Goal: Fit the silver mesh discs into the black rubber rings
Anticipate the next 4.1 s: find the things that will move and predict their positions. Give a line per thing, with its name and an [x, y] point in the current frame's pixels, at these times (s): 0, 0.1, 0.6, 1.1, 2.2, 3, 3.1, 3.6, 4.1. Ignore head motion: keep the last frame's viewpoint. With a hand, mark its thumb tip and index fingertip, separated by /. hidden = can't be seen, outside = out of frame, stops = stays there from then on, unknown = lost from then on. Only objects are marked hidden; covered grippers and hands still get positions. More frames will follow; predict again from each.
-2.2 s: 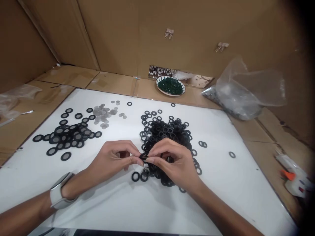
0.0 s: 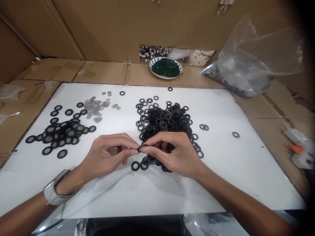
black rubber ring with mesh disc: [142, 149] [142, 148] [142, 149] [142, 150] [142, 149] [143, 148] [142, 144] [143, 137] [142, 145]
left hand: [135, 151]/[139, 153] [135, 151]/[139, 152] [137, 149]/[138, 152] [136, 149]/[138, 152] [136, 148]/[138, 150] [138, 150]/[139, 150] [136, 145]/[137, 145] [136, 139]/[138, 140] [136, 145]/[137, 149]
right hand: [141, 150]/[143, 150] [141, 149]/[143, 149] [145, 151]/[146, 151] [145, 152]/[145, 153] [145, 153]/[147, 154] [146, 150]/[145, 149] [145, 148]/[146, 147] [141, 139]/[145, 140] [141, 148]/[147, 148]

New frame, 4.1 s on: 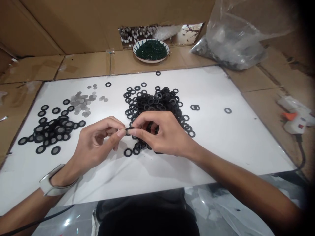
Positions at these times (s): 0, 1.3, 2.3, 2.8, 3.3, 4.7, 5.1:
black rubber ring with mesh disc: [129, 130] [130, 133] [133, 141] [126, 125] [126, 124] [131, 129] [131, 130]
left hand: [124, 131]/[126, 135] [123, 131]/[126, 136] [128, 143]/[129, 142] [120, 128]/[120, 127] [120, 126]/[120, 126] [127, 132]/[128, 130] [125, 133]/[125, 132]
right hand: [127, 132]/[134, 133] [132, 134]/[135, 136] [140, 140]/[137, 141] [120, 132]/[127, 127] [121, 128]/[127, 124] [134, 130]/[137, 133] [134, 130]/[138, 133]

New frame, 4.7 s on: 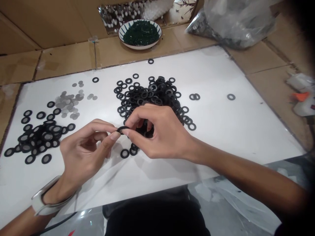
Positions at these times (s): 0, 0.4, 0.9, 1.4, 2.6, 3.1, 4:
left hand: [119, 134]/[119, 131] [117, 134]/[118, 133] [117, 134]/[118, 133] [118, 134]/[117, 135] [114, 129]/[115, 141] [115, 132]/[117, 129] [118, 133]/[120, 131]
right hand: [125, 131]/[129, 133] [126, 131]/[130, 134] [124, 133]/[130, 135] [125, 134]/[129, 135] [117, 136]/[124, 131] [124, 131]/[128, 131] [127, 131]/[130, 132]

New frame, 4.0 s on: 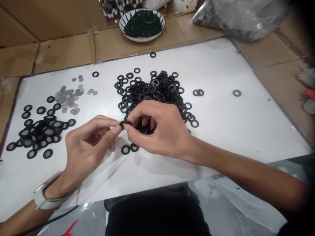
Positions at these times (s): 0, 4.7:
black rubber ring with mesh disc: [125, 125] [109, 153]
left hand: [119, 129]/[121, 127] [63, 168]/[68, 145]
right hand: [127, 127]/[130, 128] [119, 149]/[111, 157]

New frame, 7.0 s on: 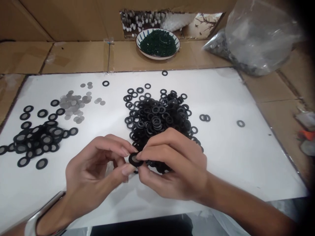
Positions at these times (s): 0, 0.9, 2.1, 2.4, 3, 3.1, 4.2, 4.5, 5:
black rubber ring with mesh disc: [136, 159] [136, 159] [135, 159] [135, 157] [133, 160] [134, 163] [133, 159] [134, 160] [139, 148]
left hand: [133, 162]/[126, 156] [131, 161]/[126, 158] [126, 157]/[125, 151] [127, 156]/[129, 151] [126, 162]/[130, 151] [126, 162]/[134, 154] [125, 155]/[135, 153] [124, 154]/[133, 152] [130, 152]/[129, 151]
right hand: [140, 156]/[138, 156] [143, 154]/[139, 160] [144, 154]/[139, 156] [144, 152]/[138, 152] [143, 154]/[139, 156] [144, 156]/[137, 157] [145, 155]/[138, 155] [145, 155]/[139, 156] [137, 156]/[146, 151]

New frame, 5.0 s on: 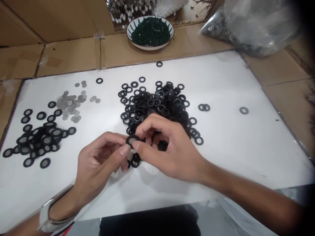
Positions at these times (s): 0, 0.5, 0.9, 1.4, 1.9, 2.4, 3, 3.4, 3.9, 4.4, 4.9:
black rubber ring with mesh disc: [133, 142] [133, 146] [132, 148] [133, 149] [133, 149] [59, 128] hidden hidden hidden hidden hidden
black rubber ring: hidden hidden hidden hidden hidden hidden hidden [132, 141] [110, 131] [123, 140] hidden
left hand: [125, 146]/[125, 146] [133, 157]/[124, 139] [133, 156]/[125, 141] [131, 153]/[129, 139] [134, 154]/[132, 139] [65, 135]/[59, 122] [50, 137]/[60, 131] [102, 125]/[109, 124] [109, 135]/[114, 132] [124, 143]/[117, 148] [130, 151]/[120, 154]
right hand: [130, 149]/[139, 144] [123, 162]/[139, 150] [127, 165]/[134, 150] [128, 165]/[134, 151] [124, 161]/[134, 150] [140, 136]/[138, 132] [134, 140]/[134, 138] [137, 142]/[134, 144] [105, 129]/[105, 131] [67, 96]/[75, 95] [77, 105]/[82, 100]

